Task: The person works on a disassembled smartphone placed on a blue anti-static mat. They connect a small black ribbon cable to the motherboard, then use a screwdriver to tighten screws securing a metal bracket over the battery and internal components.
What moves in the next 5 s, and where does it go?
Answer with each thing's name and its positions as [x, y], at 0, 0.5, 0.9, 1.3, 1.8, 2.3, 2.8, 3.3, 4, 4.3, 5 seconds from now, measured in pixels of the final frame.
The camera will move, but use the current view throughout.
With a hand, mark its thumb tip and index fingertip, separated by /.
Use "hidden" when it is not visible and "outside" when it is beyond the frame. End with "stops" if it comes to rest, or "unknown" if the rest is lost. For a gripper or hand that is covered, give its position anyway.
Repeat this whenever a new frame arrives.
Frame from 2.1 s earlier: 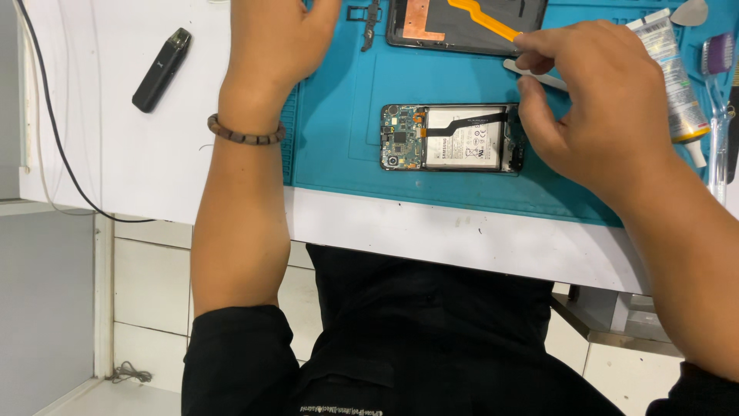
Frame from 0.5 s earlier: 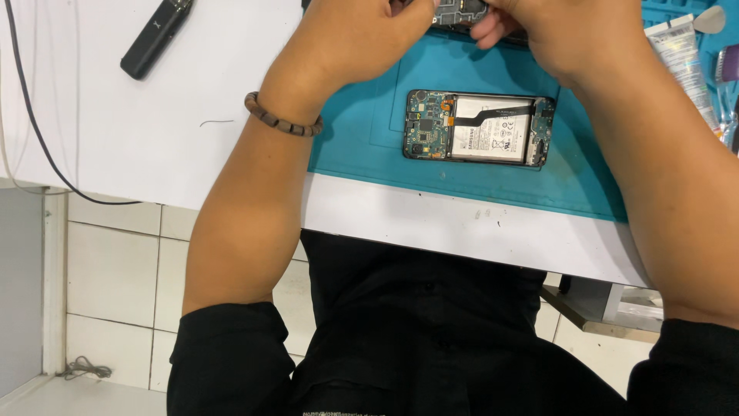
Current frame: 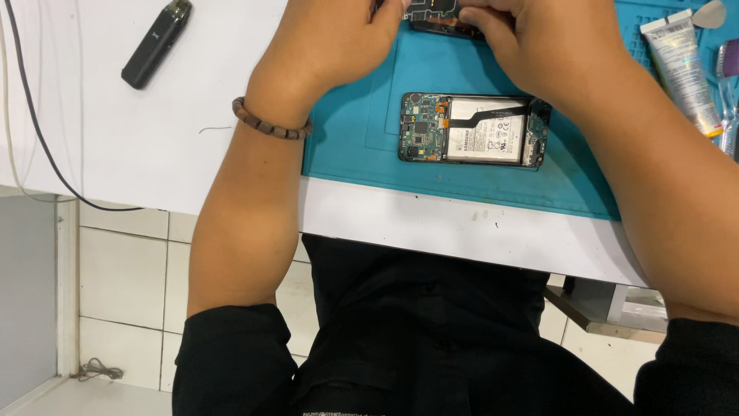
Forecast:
black speaker bracket module: [434, 8] [490, 21] [573, 80] [600, 79] [567, 117] hidden hidden hidden hidden hidden hidden
orange ribbon cable: [511, 2] [511, 2] [511, 2] [511, 2] [511, 2] [510, 0] [525, 52] [543, 110] [496, 136] [492, 138] [484, 134]
left hand: outside/[378, 11] [474, 6]/[490, 14] [516, 143]/[536, 66] [491, 167]/[535, 85] [491, 46]/[491, 12] outside outside [514, 84]/[502, 97] [431, 109]/[436, 94] [426, 117]/[439, 89] [438, 131]/[445, 91]

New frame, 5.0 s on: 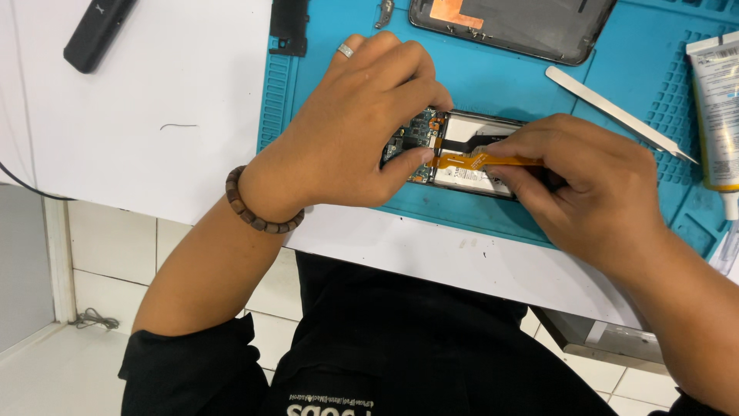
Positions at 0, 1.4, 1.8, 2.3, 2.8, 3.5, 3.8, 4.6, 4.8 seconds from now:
black speaker bracket module: hidden hidden [576, 144] [576, 144] [583, 161] [591, 163] [554, 165] [537, 166] [536, 167]
orange ribbon cable: [484, 159] [484, 157] [534, 155] [497, 153] [490, 154] [524, 156] stops
left hand: [431, 156]/[442, 113] [430, 156]/[435, 114] [484, 215]/[537, 148] [491, 196]/[539, 151] [499, 194]/[546, 149] [480, 202]/[548, 132] [478, 201]/[532, 139] [477, 197]/[526, 140] [478, 196]/[525, 141]
right hand: [493, 159]/[491, 148] [492, 162]/[500, 142] [569, 165]/[568, 119] [578, 177]/[582, 150] [599, 159]/[608, 137] [595, 180]/[602, 140] [566, 169]/[579, 130] [546, 170]/[561, 132] [549, 167]/[560, 133]

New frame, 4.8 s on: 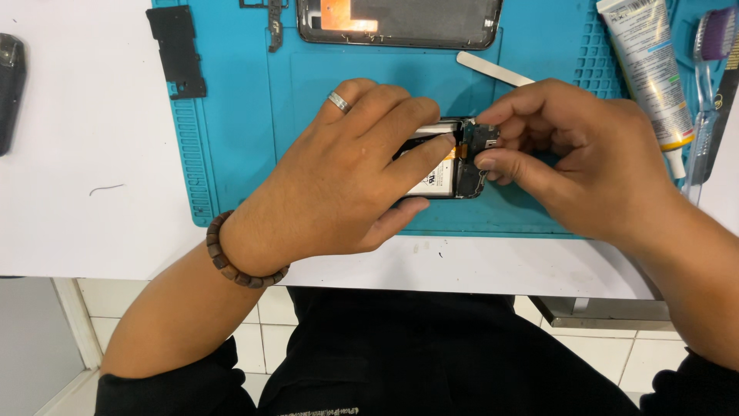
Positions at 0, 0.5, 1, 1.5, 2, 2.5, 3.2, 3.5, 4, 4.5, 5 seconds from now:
black speaker bracket module: [476, 157] [472, 157] [474, 156] [471, 156] [473, 150] [471, 158] [505, 181] [497, 174] [493, 169] [483, 168] [492, 175]
opened smartphone with exposed battery: [427, 169] [427, 169] [427, 169] [427, 169] [427, 169] [427, 169] [464, 183] [457, 175] [448, 171] [450, 174] [456, 179]
left hand: [418, 202]/[442, 143] [419, 203]/[444, 142] [447, 170]/[464, 181] [449, 176]/[465, 176] [450, 176]/[470, 172] [433, 190]/[448, 145] [529, 178]/[504, 181] [522, 167]/[503, 170] [510, 168]/[494, 156] [504, 186]/[474, 163] [509, 196]/[480, 169]
right hand: [483, 159]/[487, 122] [473, 165]/[480, 122] [470, 152]/[480, 118] [475, 150]/[479, 117] [479, 150]/[480, 111] [482, 163]/[488, 77] [513, 206]/[518, 197] [518, 201]/[503, 191] [519, 204]/[496, 189] [503, 211]/[490, 187] [506, 223]/[488, 198]

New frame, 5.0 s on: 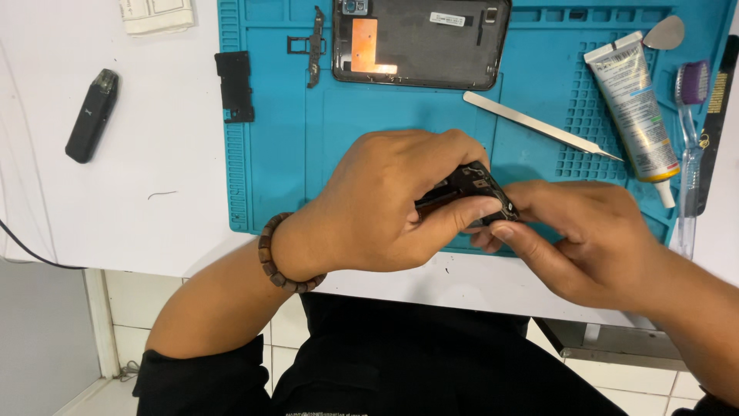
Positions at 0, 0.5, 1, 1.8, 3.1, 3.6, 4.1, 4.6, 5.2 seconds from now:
black speaker bracket module: [487, 192] [490, 194] [491, 192] [501, 176] [489, 193] stops
opened smartphone with exposed battery: [456, 194] [460, 198] [464, 194] [468, 176] [425, 189] stops
silver tweezers: [540, 127] [540, 127] [540, 127] [540, 127] [559, 92] [554, 94] stops
silver precision screwdriver: outside outside outside outside outside outside outside [685, 188] [559, 142]
left hand: [495, 205]/[473, 183] [494, 200]/[477, 193] [493, 186]/[494, 155] [456, 201]/[503, 156] [329, 51]/[316, 26] [354, 50]/[336, 28] [334, 54]/[343, 47] [395, 82]/[385, 87] [390, 79]/[394, 83]
right hand: [499, 234]/[484, 213] [501, 236]/[483, 240] [496, 226]/[482, 230] [504, 217]/[520, 222] [575, 108]/[600, 98] outside outside outside [542, 145]/[581, 97]

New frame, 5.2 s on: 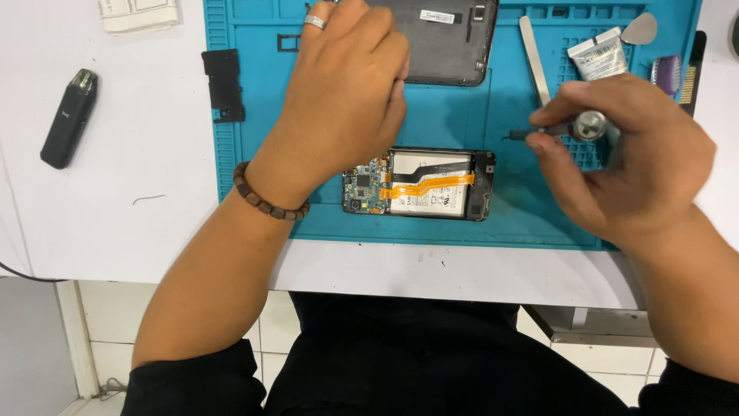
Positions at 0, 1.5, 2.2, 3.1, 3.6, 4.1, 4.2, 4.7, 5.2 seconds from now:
silver precision screwdriver: [562, 129] [584, 132] [593, 143] [569, 146] [521, 162] [532, 164] [519, 163] [533, 164] [522, 162]
left hand: [384, 76]/[389, 79] [453, 125]/[458, 124] [470, 147]/[478, 110] [460, 232]/[476, 199] [462, 231]/[480, 196] [462, 235]/[472, 206] [464, 237]/[462, 210] [376, 62]/[384, 68] [385, 79]/[382, 81]
right hand: [534, 136]/[572, 89] [582, 136]/[686, 136] [571, 155]/[673, 137] [527, 161]/[566, 128] [481, 211]/[537, 156] [509, 167]/[559, 169] [477, 195]/[552, 161] [507, 162]/[558, 157] [508, 173]/[543, 153]

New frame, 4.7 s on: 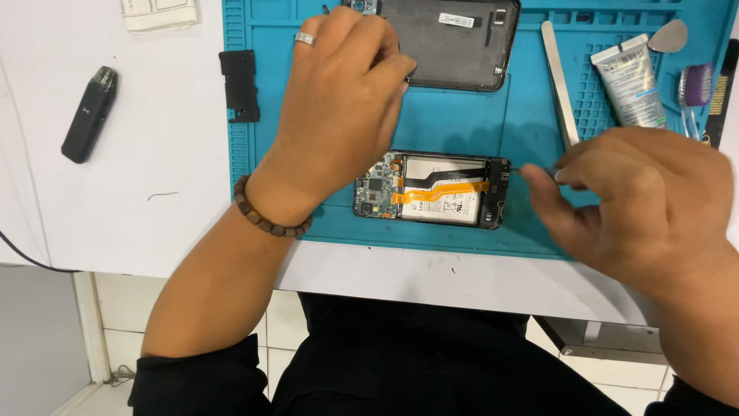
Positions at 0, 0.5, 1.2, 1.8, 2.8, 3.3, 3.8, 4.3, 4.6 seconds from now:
silver precision screwdriver: [552, 174] [541, 172] [591, 159] [637, 159] [580, 201] [562, 197] [514, 224] [505, 234] [506, 241]
left hand: [393, 66]/[400, 73] [401, 83]/[398, 85] [400, 68]/[400, 78] [477, 148]/[474, 96] [472, 142]/[463, 101] [512, 214]/[529, 180] [468, 238]/[498, 183] [469, 230]/[493, 188] [473, 219]/[491, 178]
right hand: [523, 170]/[577, 167] [523, 181]/[562, 162] [557, 170]/[610, 139] [623, 164]/outside [582, 207]/[577, 195] [564, 213]/[607, 183] [519, 232]/[533, 220] [504, 252]/[516, 249] [511, 265]/[513, 258]

